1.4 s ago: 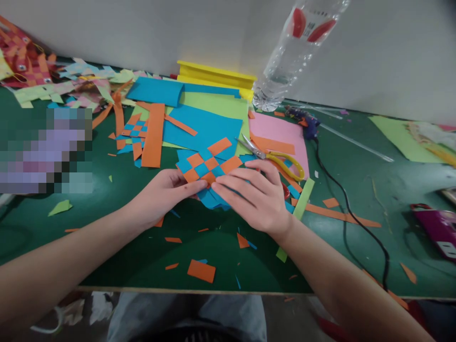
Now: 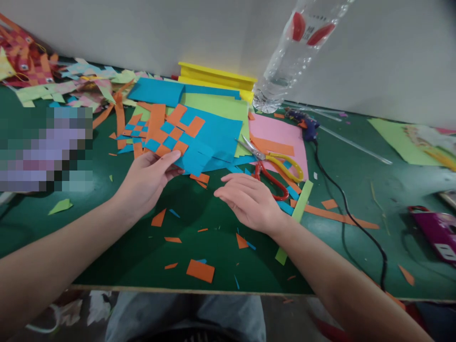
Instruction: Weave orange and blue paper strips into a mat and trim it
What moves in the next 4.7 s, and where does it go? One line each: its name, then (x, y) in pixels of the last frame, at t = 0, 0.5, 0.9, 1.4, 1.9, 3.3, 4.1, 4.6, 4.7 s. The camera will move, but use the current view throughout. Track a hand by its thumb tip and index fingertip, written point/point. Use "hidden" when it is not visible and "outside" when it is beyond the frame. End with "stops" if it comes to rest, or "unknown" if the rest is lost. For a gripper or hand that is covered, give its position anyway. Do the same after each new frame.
orange and blue woven paper mat: (177, 139) (155, 126) (176, 137) (208, 172) (208, 172) (211, 176) (210, 176) (212, 177) (214, 169)
left hand: (181, 150)/(182, 153) (165, 138)/(157, 145) (178, 147)/(175, 156) (209, 181)/(211, 181) (210, 184)/(211, 185) (213, 192)/(190, 207) (211, 193)/(193, 209) (195, 162)/(198, 187) (187, 157)/(191, 166)
right hand: (224, 198)/(213, 201) (243, 170)/(241, 175) (240, 167)/(237, 147) (222, 193)/(213, 186) (219, 195)/(215, 194) (221, 191)/(218, 198) (221, 192)/(215, 198) (223, 185)/(222, 187) (229, 180)/(229, 179)

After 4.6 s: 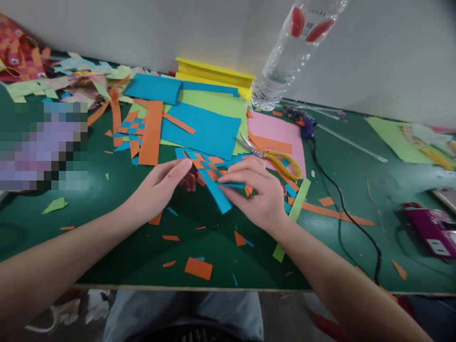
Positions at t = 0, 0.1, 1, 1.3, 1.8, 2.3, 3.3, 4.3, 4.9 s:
orange and blue woven paper mat: (210, 175) (212, 166) (212, 190) (215, 192) (206, 199) (212, 187) (210, 191) (208, 193) (210, 196)
left hand: (193, 160)/(195, 185) (184, 155)/(189, 163) (208, 189)/(203, 187) (212, 195)/(203, 190) (215, 195)/(212, 175) (200, 173)/(204, 178) (214, 193)/(214, 186) (210, 189)/(209, 190) (208, 192)/(209, 193)
right hand: (221, 183)/(220, 184) (227, 177)/(227, 176) (243, 159)/(225, 172) (216, 194)/(208, 167) (209, 208)/(198, 185) (215, 182)/(214, 185) (211, 187)/(215, 192) stops

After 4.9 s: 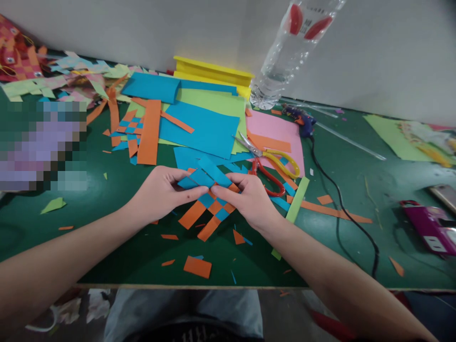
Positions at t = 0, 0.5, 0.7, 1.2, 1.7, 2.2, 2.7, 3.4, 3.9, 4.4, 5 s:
left hand: (207, 191)/(207, 192) (207, 190)/(209, 193) (207, 190)/(209, 192) (209, 192)/(207, 195) (209, 200)/(210, 194) (209, 204)/(215, 197) (213, 209)/(213, 198) (200, 172)/(195, 165) (209, 196)/(207, 193) stops
right hand: (210, 188)/(213, 193) (209, 189)/(212, 194) (210, 188)/(213, 194) (210, 190)/(211, 193) (209, 191)/(211, 192) (209, 192)/(212, 194) (211, 192)/(209, 195) (206, 194)/(207, 197) (210, 198)/(208, 202) (207, 199)/(208, 204) (206, 193)/(208, 201)

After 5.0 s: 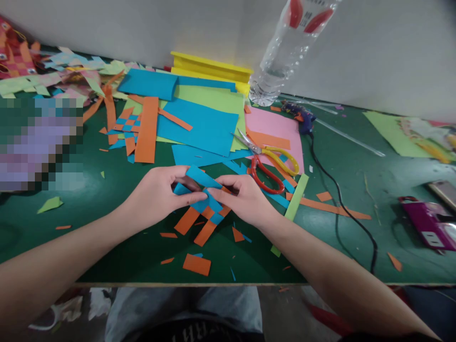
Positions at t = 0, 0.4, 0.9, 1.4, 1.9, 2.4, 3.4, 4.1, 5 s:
orange and blue woven paper mat: (204, 200) (202, 200) (202, 200) (204, 195) (207, 187) (202, 192) (202, 196) (203, 196) (207, 192)
left hand: (209, 194)/(204, 188) (207, 192)/(202, 191) (206, 193)/(201, 196) (204, 190)/(199, 194) (202, 174)/(196, 163) (204, 189)/(198, 190) (207, 195)/(201, 199) (209, 195)/(204, 199) (203, 190)/(196, 192)
right hand: (205, 191)/(208, 199) (205, 195)/(204, 189) (205, 195)/(204, 190) (204, 194)/(211, 198) (210, 185)/(214, 189) (206, 191)/(207, 187) (207, 192)/(214, 196) (206, 191)/(214, 198) (209, 185)/(209, 188)

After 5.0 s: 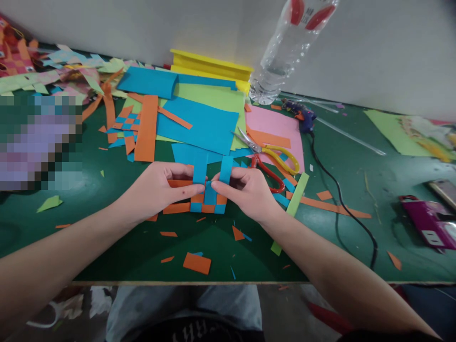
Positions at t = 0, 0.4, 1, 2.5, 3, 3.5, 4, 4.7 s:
orange and blue woven paper mat: (207, 191) (205, 182) (198, 174) (190, 164) (198, 178) (199, 174) (194, 168) (193, 168)
scissors with red and yellow handles: (263, 156) (263, 156) (262, 154) (253, 161) (243, 167) (244, 167) (254, 157) (254, 161)
left hand: (203, 189)/(196, 191) (203, 178)/(202, 169) (194, 162)/(193, 167) (181, 150)/(183, 151) (188, 158)/(190, 157) (189, 158)/(190, 156) (184, 153)/(186, 151) (186, 158)/(183, 143)
right hand: (209, 184)/(209, 187) (213, 178)/(211, 179) (269, 151)/(270, 141) (250, 179)/(258, 154) (249, 181)/(251, 157) (250, 174)/(251, 166) (250, 171)/(258, 154) (249, 170)/(262, 148)

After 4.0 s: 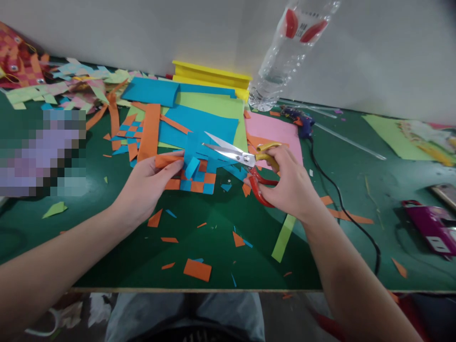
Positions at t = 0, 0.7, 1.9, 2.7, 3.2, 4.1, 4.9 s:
orange and blue woven paper mat: (195, 174) (194, 174) (203, 186) (202, 185) (199, 176) (202, 176) (209, 198)
scissors with red and yellow handles: (253, 163) (253, 167) (246, 173) (244, 173) (255, 165) (257, 157) (256, 162)
left hand: (185, 160)/(187, 157) (187, 165)/(184, 150) (191, 166)/(194, 157) (190, 165)/(193, 154) (186, 162)/(188, 154) (199, 180)/(196, 160) (203, 194)/(211, 183)
right hand: (250, 177)/(257, 160) (249, 175)/(261, 155) (246, 181)/(256, 163) (248, 181)/(255, 165) (253, 171)/(262, 162) (256, 170)/(263, 156) (222, 201)/(218, 204)

